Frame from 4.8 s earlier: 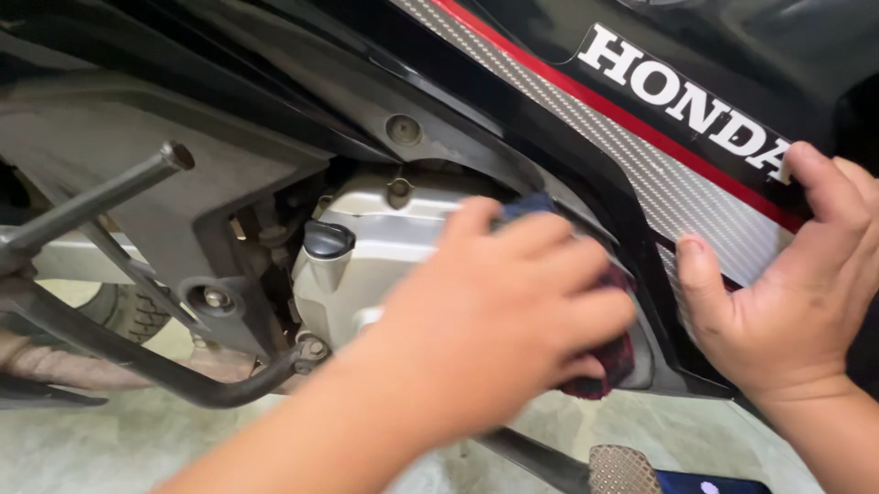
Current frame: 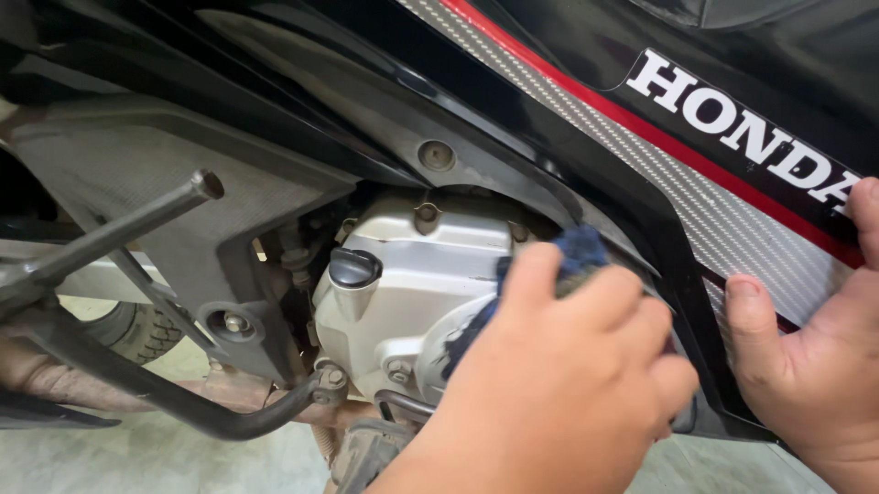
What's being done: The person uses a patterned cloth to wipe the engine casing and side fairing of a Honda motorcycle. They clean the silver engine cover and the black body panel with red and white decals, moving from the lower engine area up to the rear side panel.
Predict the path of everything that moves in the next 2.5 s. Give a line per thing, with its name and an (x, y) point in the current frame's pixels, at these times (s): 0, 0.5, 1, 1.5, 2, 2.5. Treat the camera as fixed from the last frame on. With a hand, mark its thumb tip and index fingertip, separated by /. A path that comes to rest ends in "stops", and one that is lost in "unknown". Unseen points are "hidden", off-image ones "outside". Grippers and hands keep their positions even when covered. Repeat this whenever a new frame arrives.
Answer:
red and blue patterned cloth: (556, 309) (590, 303) (522, 280) (567, 313) (528, 326) (574, 353)
left hand: (645, 403)/(638, 393) (658, 399)/(654, 397) (655, 359)/(593, 317) (620, 423)/(664, 314) (535, 403)/(534, 268) (509, 365)/(584, 345)

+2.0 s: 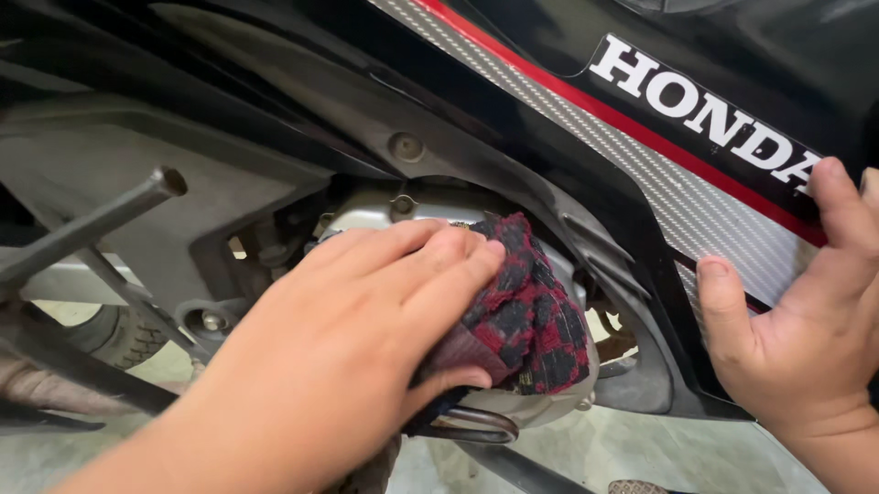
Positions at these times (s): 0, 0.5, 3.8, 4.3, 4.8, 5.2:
red and blue patterned cloth: (497, 313) (541, 338) (522, 313) (523, 312) (474, 307) (437, 316)
left hand: (505, 388)/(501, 256) (478, 351)/(550, 329) (604, 412)/(627, 389) (605, 446)/(622, 425) (520, 400)/(545, 305) (399, 352)/(506, 297)

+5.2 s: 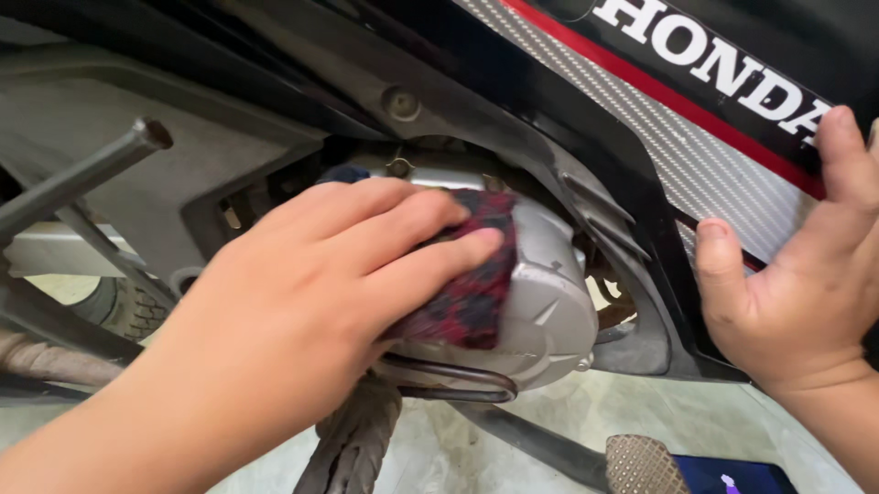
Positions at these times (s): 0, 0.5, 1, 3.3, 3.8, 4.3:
red and blue patterned cloth: (437, 268) (496, 267) (576, 289) (399, 236) (453, 236) (451, 249)
left hand: (399, 305)/(506, 247) (462, 329)/(563, 270) (566, 365)/(597, 334) (511, 281)/(461, 263) (542, 291)/(535, 271) (480, 331)/(518, 283)

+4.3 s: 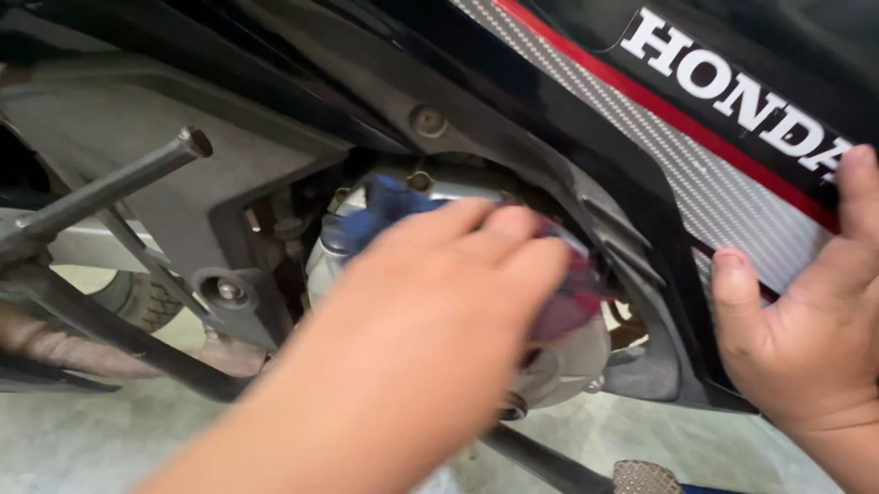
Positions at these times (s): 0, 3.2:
red and blue patterned cloth: (481, 261) (551, 301)
left hand: (507, 341)/(546, 297) (612, 401)/(647, 383)

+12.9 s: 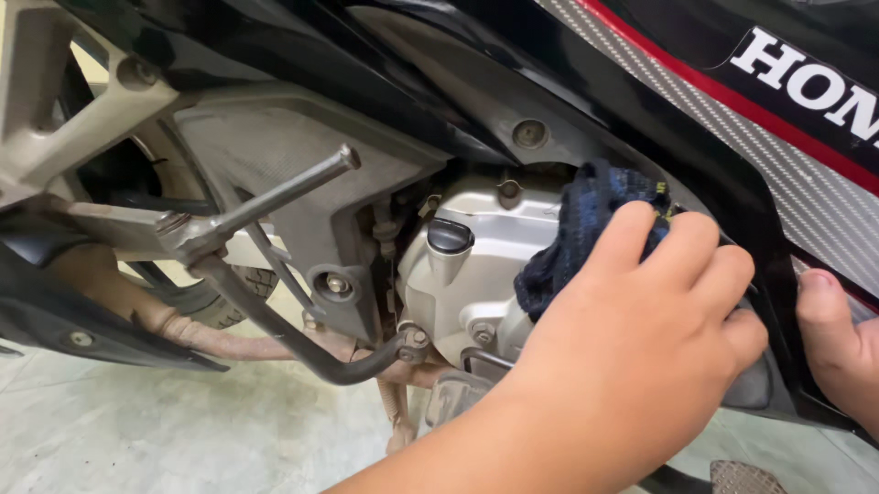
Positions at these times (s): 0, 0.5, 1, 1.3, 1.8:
red and blue patterned cloth: (604, 244) (542, 231) (688, 300) (719, 391) (681, 408)
left hand: (704, 358)/(725, 335) (462, 264)/(606, 210) (672, 209)/(702, 192) (645, 258)/(679, 351) (621, 248)/(628, 300)

